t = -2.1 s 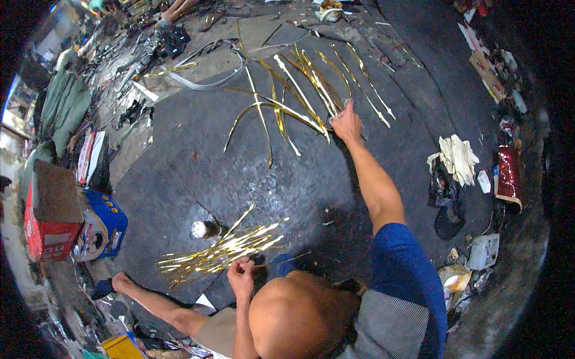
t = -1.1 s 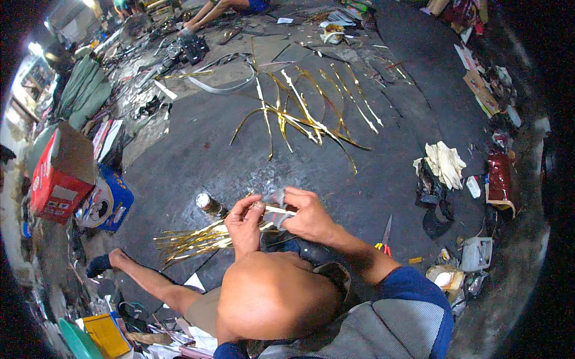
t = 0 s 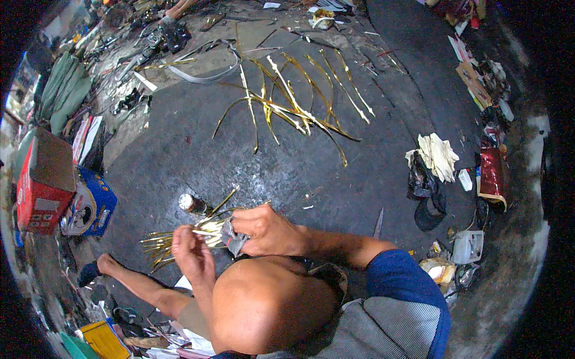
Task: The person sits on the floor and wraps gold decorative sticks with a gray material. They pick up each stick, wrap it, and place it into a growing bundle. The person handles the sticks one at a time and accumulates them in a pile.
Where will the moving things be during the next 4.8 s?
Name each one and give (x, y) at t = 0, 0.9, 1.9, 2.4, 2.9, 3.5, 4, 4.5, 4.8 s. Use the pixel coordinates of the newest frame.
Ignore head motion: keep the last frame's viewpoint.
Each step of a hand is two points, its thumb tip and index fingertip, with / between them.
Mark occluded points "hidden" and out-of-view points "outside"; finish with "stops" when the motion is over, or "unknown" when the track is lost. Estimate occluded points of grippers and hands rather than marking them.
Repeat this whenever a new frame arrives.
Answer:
gold foil strip: (208, 232) (223, 247) hidden hidden hidden hidden hidden hidden hidden
gold foil strip: (323, 130) (323, 130) (244, 180) (264, 188) (267, 189) (211, 235) (203, 250) (217, 244) hidden
left hand: (185, 228)/(186, 228) (124, 252)/(114, 255) (250, 241)/(244, 232) (208, 231)/(205, 228) (217, 233)/(214, 230) (196, 231)/(197, 229) (146, 247)/(134, 245) (139, 262)/(110, 253) (164, 252)/(153, 249)
right hand: (240, 247)/(241, 239) (296, 241)/(302, 231) (257, 225)/(247, 225) (228, 241)/(220, 224) (242, 240)/(238, 231) (239, 238)/(235, 232) (272, 246)/(269, 237) (309, 214)/(308, 208) (346, 163)/(353, 146)

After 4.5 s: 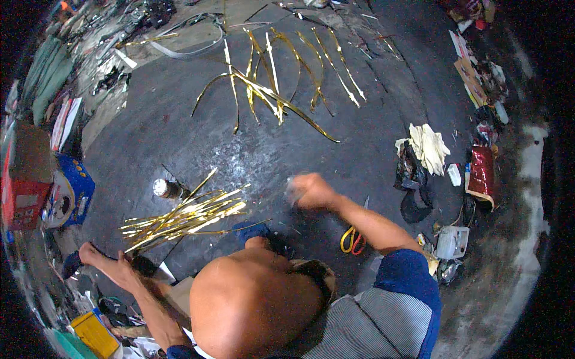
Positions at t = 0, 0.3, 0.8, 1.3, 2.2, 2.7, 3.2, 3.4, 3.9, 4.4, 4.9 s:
gold foil strip: (292, 108) (292, 108) (281, 105) (250, 121) (283, 131) (146, 121) (206, 199) (194, 205) (160, 220) (151, 230) (199, 250)
gold foil strip: hidden hidden hidden hidden (289, 197) (320, 168) (315, 178) stops
gold foil strip: (223, 74) (223, 74) (223, 74) (223, 74) (270, 133) (297, 168) (283, 189) stops
left hand: (118, 251)/(88, 244) (144, 238)/(133, 234) (253, 212)/(249, 206) (279, 184)/(275, 163) (302, 126)/(295, 114) (96, 136)/(87, 116) (211, 188)/(205, 186) (203, 194)/(197, 188) (174, 203)/(173, 198) (125, 219)/(125, 217) (124, 249)/(97, 241)
right hand: (293, 199)/(293, 193) (335, 145)/(343, 129) (331, 142)/(340, 123) (313, 162)/(307, 143) (295, 174)/(306, 167) (357, 186)/(369, 176) (219, 199)/(214, 183) (212, 206)/(211, 194) (192, 213)/(188, 200) (218, 229)/(211, 217) (277, 250)/(273, 240)

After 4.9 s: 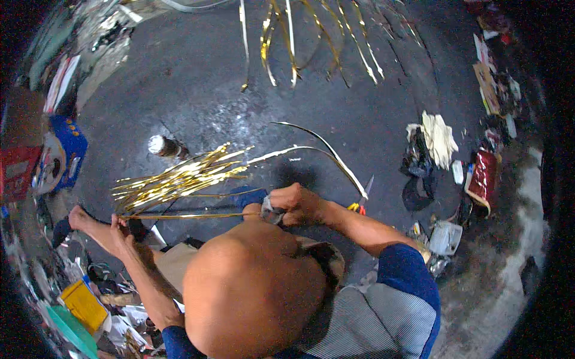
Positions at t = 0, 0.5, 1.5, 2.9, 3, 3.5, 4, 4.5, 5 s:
gold foil strip: (327, 145) (306, 131) (452, 88) (205, 193) (191, 192) (176, 212) (185, 196) hidden hidden
gold foil strip: (301, 147) (301, 147) (231, 137) (259, 153) (259, 153) (259, 153) (259, 153) (247, 147) (150, 159)
left hand: (113, 213)/(84, 205) (158, 190)/(149, 185) (253, 135)/(251, 122) (219, 178)/(221, 177) (192, 174)/(195, 175) (118, 201)/(119, 206) (111, 210)/(105, 211) (212, 157)/(201, 146) (189, 137)/(179, 120)
right hand: (278, 223)/(275, 212) (313, 142)/(321, 125) (469, 118)/(483, 92) (225, 189)/(220, 184) (221, 190)/(216, 184) (273, 207)/(260, 201) (273, 169)/(278, 164) (266, 123)/(269, 111) (209, 165)/(201, 129)

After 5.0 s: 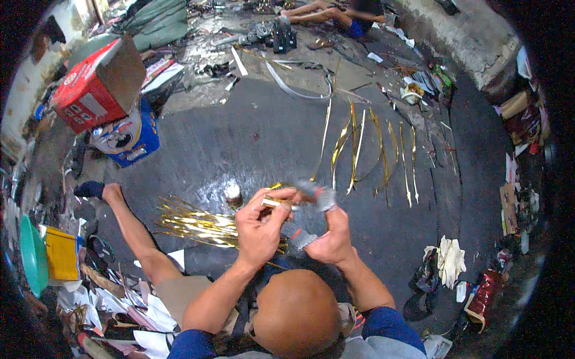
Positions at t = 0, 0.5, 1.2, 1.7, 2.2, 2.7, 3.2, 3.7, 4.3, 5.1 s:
gold foil strip: (280, 205) (289, 222) (274, 226) (213, 211) (209, 221) (195, 210) (233, 217) (242, 247) hidden hidden
gold foil strip: (325, 139) (325, 139) (325, 139) (325, 139) (325, 139) (325, 139) (325, 139) (325, 139) (328, 136) (289, 188)
left hand: (289, 203)/(289, 189) (280, 212)/(278, 204) (266, 214)/(269, 211) (152, 170)/(151, 170) (130, 171)/(133, 172) (117, 203)/(119, 204) (227, 218)/(226, 222) (163, 212)/(164, 216) (237, 232)/(236, 225) (262, 237)/(259, 232)
right hand: (292, 227)/(301, 202) (289, 230)/(300, 222) (286, 235)/(290, 226) (295, 259)/(291, 244) (298, 265)/(298, 255) (324, 249)/(325, 242) (243, 234)/(238, 221) (313, 263)/(309, 257) (307, 172)/(310, 179) (278, 233)/(269, 226)

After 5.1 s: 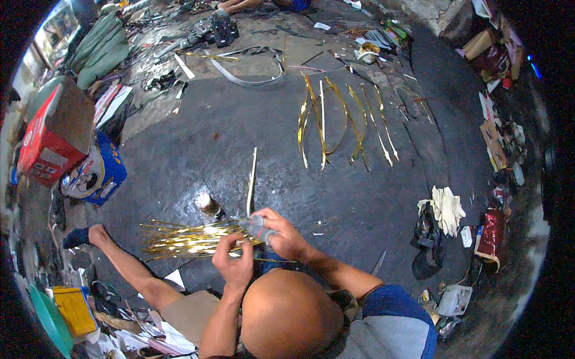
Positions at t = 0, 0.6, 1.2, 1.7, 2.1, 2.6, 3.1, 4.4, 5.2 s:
gold foil strip: (252, 184) (283, 211) (283, 214) (223, 255) (216, 255) hidden hidden hidden hidden
gold foil strip: (364, 117) (364, 117) (364, 117) (364, 117) (364, 117) (367, 119) (332, 193) (258, 233) (241, 231)
left hand: (243, 239)/(238, 235) (233, 240)/(229, 233) (206, 237)/(206, 236) (145, 236)/(149, 239) (150, 242)/(153, 245) (193, 242)/(185, 233) (293, 237)/(293, 218) (252, 229)/(248, 222) (235, 222)/(233, 219)
right hand: (256, 231)/(246, 227) (252, 251)/(254, 240) (239, 252)/(249, 244) (285, 267)/(285, 259) (317, 249)/(321, 243) (344, 167)/(356, 159) (306, 241)/(299, 229) (271, 235)/(266, 228) (246, 237)/(246, 229)

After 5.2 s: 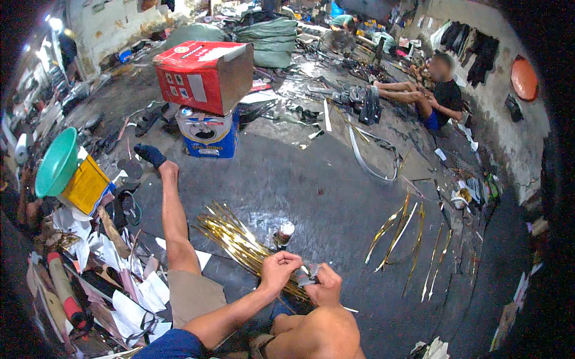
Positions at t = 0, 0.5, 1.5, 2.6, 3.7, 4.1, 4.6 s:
gold foil strip: (305, 270) (318, 261) (271, 277) hidden hidden hidden hidden
gold foil strip: (431, 264) (431, 264) (431, 264) (341, 272) (293, 272) (271, 261) (309, 282)
left hand: (300, 261)/(300, 258) (296, 261)/(298, 260) (222, 216)/(210, 187) (310, 270)/(309, 267) (296, 262)/(297, 259) (252, 229)/(253, 229) (235, 215)/(216, 184)
right hand: (303, 277)/(309, 272) (306, 276)/(311, 272) (329, 327)/(334, 322) (329, 289)/(324, 280) (305, 276)/(311, 271) (301, 298)/(305, 290) (343, 324)/(346, 319)

